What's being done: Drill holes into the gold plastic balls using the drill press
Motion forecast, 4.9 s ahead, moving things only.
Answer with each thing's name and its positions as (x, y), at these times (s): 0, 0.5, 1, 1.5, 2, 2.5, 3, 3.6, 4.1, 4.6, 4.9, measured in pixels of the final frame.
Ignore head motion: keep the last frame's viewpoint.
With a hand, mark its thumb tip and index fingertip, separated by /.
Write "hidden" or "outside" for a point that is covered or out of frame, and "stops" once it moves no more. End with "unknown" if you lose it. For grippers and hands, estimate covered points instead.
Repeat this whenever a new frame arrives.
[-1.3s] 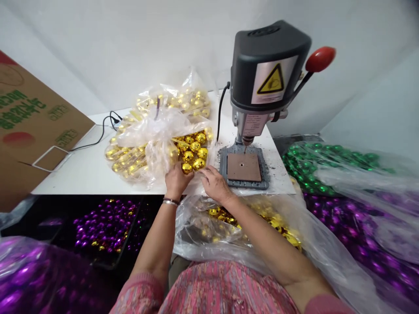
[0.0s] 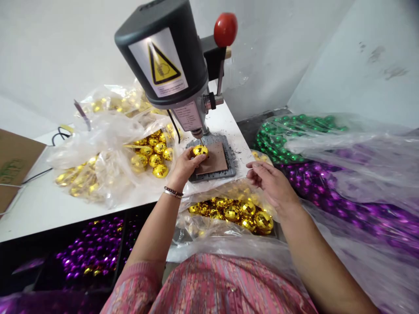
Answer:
drill press lever with red knob: (225, 30) (225, 30) (225, 30) (233, 37) (245, 99) (241, 118) (240, 125) (236, 139) (238, 77) (240, 63) (238, 64)
gold plastic ball: (200, 152) (207, 152) (204, 152) (205, 154) (205, 154) (205, 154) (205, 154) (205, 155) (204, 155) (201, 185) hidden
left hand: (205, 154)/(202, 152) (211, 159)/(204, 146) (212, 159)/(205, 145) (212, 160)/(205, 146) (213, 160)/(205, 146) (213, 160)/(203, 145) (213, 160)/(204, 145) (213, 160)/(205, 146) (212, 160)/(204, 146) (211, 194)/(206, 171) (157, 172)/(155, 164)
right hand: (250, 163)/(246, 167) (256, 163)/(252, 168) (260, 73)/(253, 87) (220, 7)/(226, 38) (226, 79)/(229, 88) (227, 110)/(226, 95) (230, 121)/(228, 104) (230, 135)/(224, 122) (232, 50)/(224, 59) (229, 27)/(222, 45) (230, 26)/(221, 46)

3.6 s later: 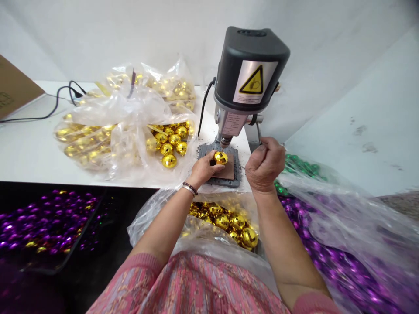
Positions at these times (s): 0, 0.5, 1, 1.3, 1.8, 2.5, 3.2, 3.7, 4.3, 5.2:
drill press lever with red knob: (264, 154) (290, 108) (293, 98) (293, 98) (293, 103) (294, 103) (294, 90) (292, 85) (291, 117) (274, 146)
gold plastic ball: (221, 159) (219, 158) (218, 183) hidden hidden hidden hidden hidden hidden hidden
gold plastic ball: (170, 161) (170, 161) (170, 161) (169, 160) (173, 157) (202, 163) (210, 157) (215, 155) (220, 158) (220, 158)
left hand: (223, 166)/(218, 151) (223, 166)/(217, 151) (218, 195)/(219, 173) (169, 159)/(167, 151) (179, 163)/(170, 149) (211, 170)/(204, 155) (216, 160)/(211, 154) (223, 157)/(218, 153) (225, 164)/(219, 151) (224, 165)/(221, 152)
right hand: (260, 148)/(259, 136) (298, 87)/(283, 90) (300, 71)/(284, 79) (303, 71)/(283, 80) (301, 76)/(280, 85) (299, 76)/(281, 86) (298, 60)/(298, 77) (292, 57)/(286, 72) (291, 92)/(275, 99) (269, 142)/(264, 126)

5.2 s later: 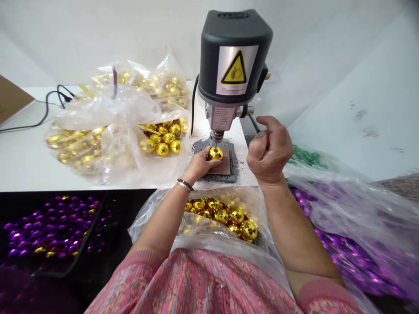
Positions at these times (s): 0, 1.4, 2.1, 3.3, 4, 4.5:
drill press lever with red knob: (266, 140) (276, 99) (283, 101) (273, 132) (263, 140) (274, 128)
gold plastic ball: (176, 147) (175, 144) (207, 154) (216, 155) stops
left hand: (219, 161)/(216, 148) (178, 144)/(175, 144) (213, 152)/(210, 151) (219, 161)/(213, 146) stops
right hand: (260, 136)/(254, 118) (292, 67)/(262, 79) (287, 71)/(263, 86) (266, 122)/(250, 114) (260, 136)/(251, 121) (267, 115)/(252, 108)

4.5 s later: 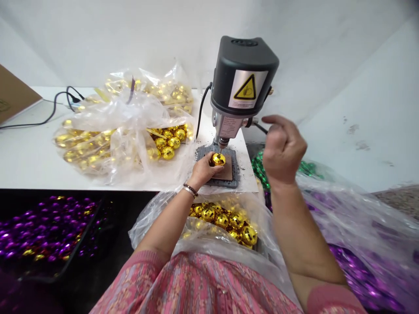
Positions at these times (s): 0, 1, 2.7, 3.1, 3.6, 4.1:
drill press lever with red knob: (276, 138) (275, 125) hidden (283, 128) (274, 142) (268, 147)
gold plastic ball: (153, 154) (155, 156) (219, 159) stops
left hand: (222, 167)/(217, 154) (174, 156)/(173, 150) (220, 166)/(215, 151) stops
right hand: (271, 126)/(257, 119) (284, 105)/(262, 103) unknown

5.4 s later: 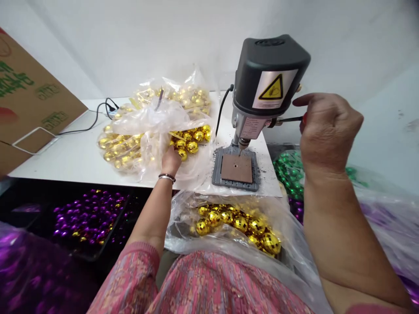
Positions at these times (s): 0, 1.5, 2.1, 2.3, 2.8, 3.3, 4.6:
drill press lever with red knob: (306, 120) (318, 104) (315, 124) (311, 128) (304, 144) (289, 157) (313, 101)
gold plastic ball: (181, 154) (236, 158) (239, 160) (240, 160) (239, 160) (238, 161) hidden
left hand: (180, 149)/(179, 147) (239, 165)/(235, 152) (240, 170)/(238, 152) (240, 170)/(237, 152) (241, 170)/(237, 152) (241, 170)/(238, 153) (189, 143)/(192, 139)
right hand: (319, 97)/(290, 101) (318, 75)/(290, 95) (309, 106)/(288, 113) (305, 115)/(286, 118) (294, 135)/(278, 130) (284, 147)/(272, 140) (323, 76)/(293, 92)

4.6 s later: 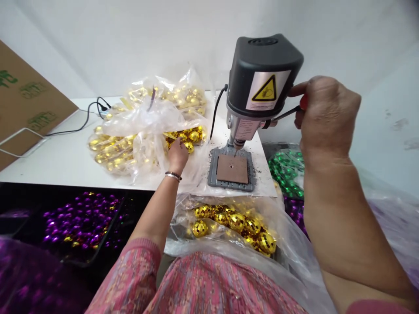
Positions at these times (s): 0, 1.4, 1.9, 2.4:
drill press lever with red knob: (306, 103) (307, 107) (310, 127) (296, 147)
gold plastic ball: (188, 147) (230, 160) (233, 162) (234, 162)
left hand: (184, 144)/(186, 140) (234, 165)/(230, 153) (237, 169)/(232, 152) (237, 170)/(234, 154)
right hand: (315, 78)/(286, 93) (312, 80)/(286, 101) (301, 111)/(281, 117) (286, 141)/(272, 134)

